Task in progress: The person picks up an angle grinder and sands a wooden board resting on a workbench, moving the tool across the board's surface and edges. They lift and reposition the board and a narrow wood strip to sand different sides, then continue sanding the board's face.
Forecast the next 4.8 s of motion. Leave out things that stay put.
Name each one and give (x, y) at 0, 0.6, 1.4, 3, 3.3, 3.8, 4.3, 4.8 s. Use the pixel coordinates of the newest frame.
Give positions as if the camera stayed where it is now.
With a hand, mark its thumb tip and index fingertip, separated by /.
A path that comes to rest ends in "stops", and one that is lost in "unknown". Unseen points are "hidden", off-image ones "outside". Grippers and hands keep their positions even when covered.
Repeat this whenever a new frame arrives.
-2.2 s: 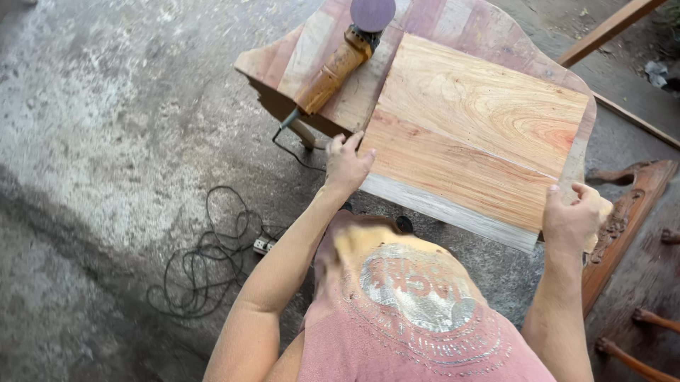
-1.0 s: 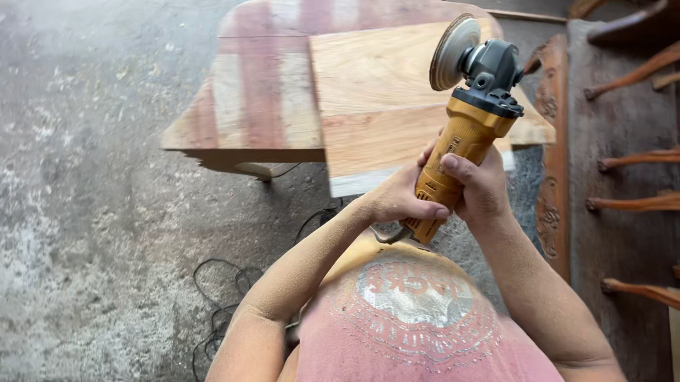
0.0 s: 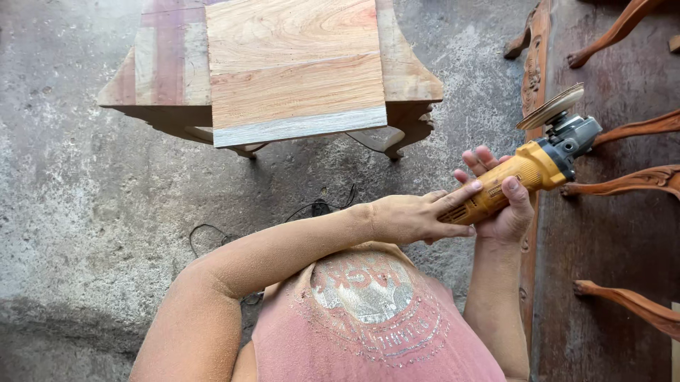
yellow angle grinder: (521, 175) (516, 162) (554, 213) (416, 170) (407, 176) (399, 183) (398, 195) (442, 153)
light wooden board with grey stripe: (295, 66) (295, 66) (283, 54) (312, 15) (316, 9) (319, 10) (322, 11) (316, 11)
left hand: (437, 242)/(474, 237) (441, 235)/(471, 229) (322, 79)/(332, 74) (365, 33)/outside (365, 33)/outside unknown
right hand: (508, 183)/(505, 162) (496, 169)/(504, 148) (540, 211)/(554, 193) (413, 172)/(404, 150) (408, 173)/(399, 156) (404, 174)/(394, 166) (407, 181)/(396, 177) (441, 156)/(427, 126)

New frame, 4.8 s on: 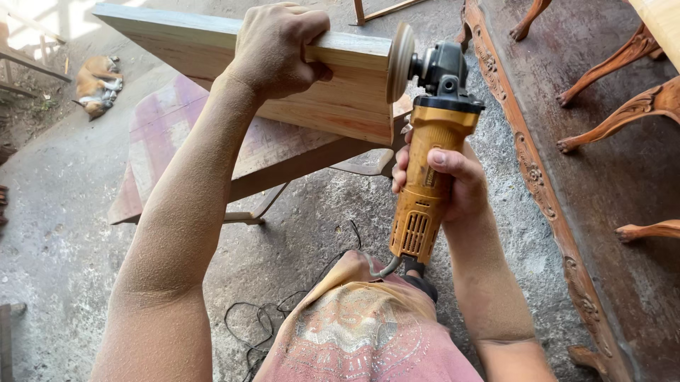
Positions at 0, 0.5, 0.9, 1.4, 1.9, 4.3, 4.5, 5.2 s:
yellow angle grinder: (433, 154) (412, 195) (451, 212) (472, 215) (461, 175) (431, 187) (464, 199) (481, 192)
light wooden board with grey stripe: (278, 76) (289, 79) (277, 87) (284, 75) (310, 56) hidden hidden (270, 81)
left hand: (327, 74)/(309, 46) (321, 75)/(314, 39) (253, 80)/(233, 59) outside/(233, 12) outside/(205, 15) unknown
right hand: (433, 157)/(410, 135) (412, 180)/(399, 175) (453, 203)/(442, 198) (469, 212)/(466, 189) (457, 181)/(442, 153) (432, 173)/(423, 170) (464, 187)/(456, 184) (464, 193)/(479, 164)

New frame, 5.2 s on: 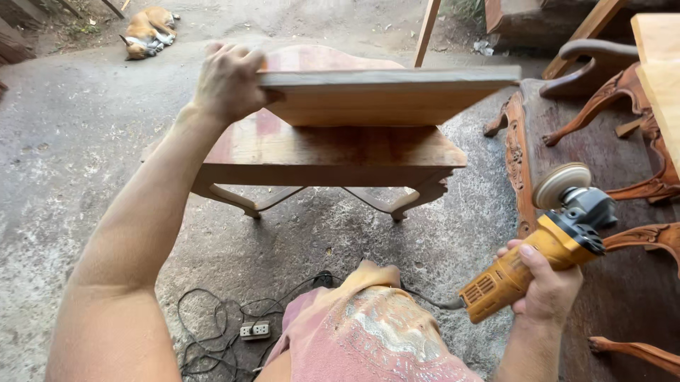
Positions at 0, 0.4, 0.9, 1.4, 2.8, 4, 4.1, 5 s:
yellow angle grinder: (537, 253) (405, 232) (295, 218) (314, 222) (361, 208) (426, 188) (445, 187) (371, 184)
light wooden board with grey stripe: (377, 95) (381, 131) (384, 135) (383, 136) (384, 123) (384, 121) stops
left hand: (282, 83)/(265, 73) (297, 141)/(283, 122) (301, 154)/(281, 137) (297, 150)/(277, 134) (300, 138)/(290, 124) (294, 126)/(288, 117) (292, 126)/(287, 116) (291, 117)/(290, 111)
right hand: (524, 248)/(539, 229) (376, 244)/(399, 218) (267, 236)/(299, 207) (285, 238)/(317, 212) (331, 227)/(357, 205) (395, 190)/(420, 174) (416, 187)/(439, 172) (343, 197)/(368, 174)

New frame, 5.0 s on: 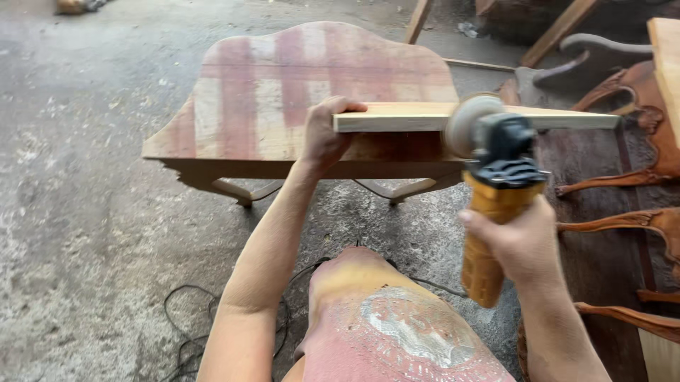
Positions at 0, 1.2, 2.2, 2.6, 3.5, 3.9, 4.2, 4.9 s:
yellow angle grinder: (497, 202) (526, 211) (594, 267) (571, 267) (550, 248) (442, 231) (379, 242) (383, 252)
light wooden board with grey stripe: (457, 117) (454, 122) (371, 119) (366, 136) (386, 91) (424, 119) (417, 132) (416, 133)
left hand: (366, 116)/(365, 109) (363, 127)/(363, 113) (294, 84)/(286, 84) (303, 184)/(269, 170) (304, 133)/(298, 126) (326, 162)/(318, 144) (336, 182)/(321, 152) (328, 179)/(318, 157)
right hand: (466, 215)/(484, 188) (496, 214)/(512, 200) (578, 260)/(592, 257) (550, 260)/(564, 253) (521, 250)/(541, 224) (412, 264)/(426, 228) (355, 280)/(371, 234) (355, 284)/(372, 234)

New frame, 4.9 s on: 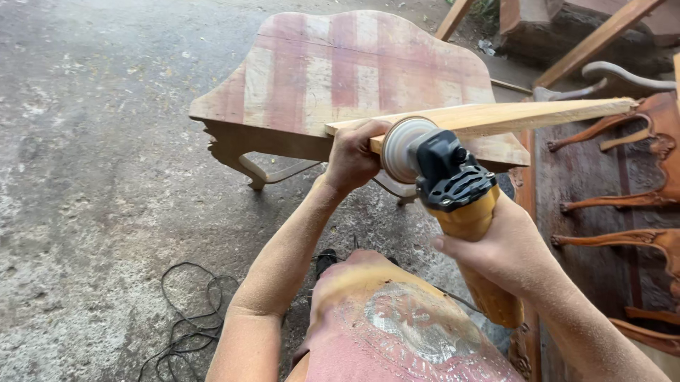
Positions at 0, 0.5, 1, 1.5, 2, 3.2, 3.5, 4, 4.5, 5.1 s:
yellow angle grinder: (465, 218) (533, 214) (473, 212) (523, 199) (608, 184) (520, 191) (572, 184) (647, 163) (676, 179) (467, 202)
light wooden board with grey stripe: (483, 119) (479, 120) (483, 117) (486, 115) (474, 113) (481, 120) (471, 115) (473, 113) (462, 109) (483, 117)
left hand: (401, 150)/(397, 126) (394, 139)/(395, 124) (401, 141)/(401, 120) (396, 135)/(396, 117) (390, 134)/(394, 114) (394, 140)/(397, 121) (392, 138)/(395, 118) (391, 134)/(395, 114) (386, 124)/(388, 106) (396, 144)/(395, 123)
right hand: (436, 244)/(451, 202) (505, 229)/(517, 210) (444, 240)/(460, 203) (492, 216)/(506, 190) (578, 186)/(583, 175) (490, 210)/(500, 181) (543, 191)/(550, 173) (621, 161)/(625, 153) (644, 174)/(651, 162) (434, 231)/(452, 186)

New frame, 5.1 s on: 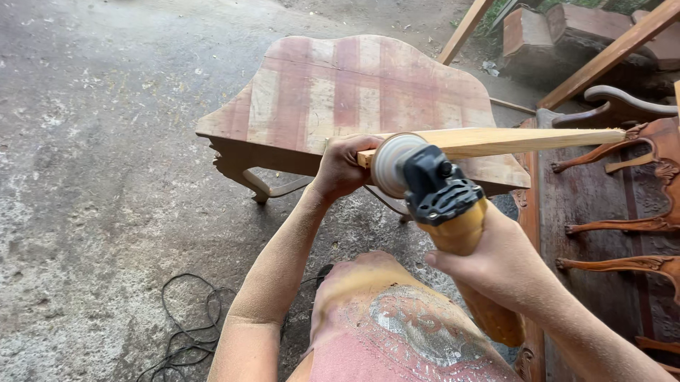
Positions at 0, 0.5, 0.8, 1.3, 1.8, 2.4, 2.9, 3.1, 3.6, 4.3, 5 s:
yellow angle grinder: (457, 228) (492, 226) (592, 222) (645, 270) (524, 253) (527, 243) (392, 218) (396, 217) (418, 216) (489, 208) (495, 203)
light wooden board with grey stripe: (478, 142) (466, 146) (462, 149) (450, 168) (429, 153) (421, 130) (424, 132) (424, 137) (424, 140) (420, 142) (401, 131)
left hand: (391, 167)/(390, 146) (379, 163)/(387, 148) (383, 169)/(389, 151) (360, 197)/(372, 185) (362, 168)/(372, 141) (401, 172)/(397, 135) (370, 132)/(354, 127) (371, 133)/(355, 132) (371, 133)/(360, 128) (364, 136)/(351, 115) (358, 140)/(346, 94)
right hand: (423, 256)/(443, 211) (462, 249)/(481, 218) (564, 226)/(573, 213) (623, 261)/(637, 254) (504, 254)/(518, 240) (503, 242)/(513, 233) (380, 225)/(391, 209) (384, 222)/(396, 209) (401, 221)/(414, 208) (472, 206)/(481, 199) (478, 199)/(484, 194)

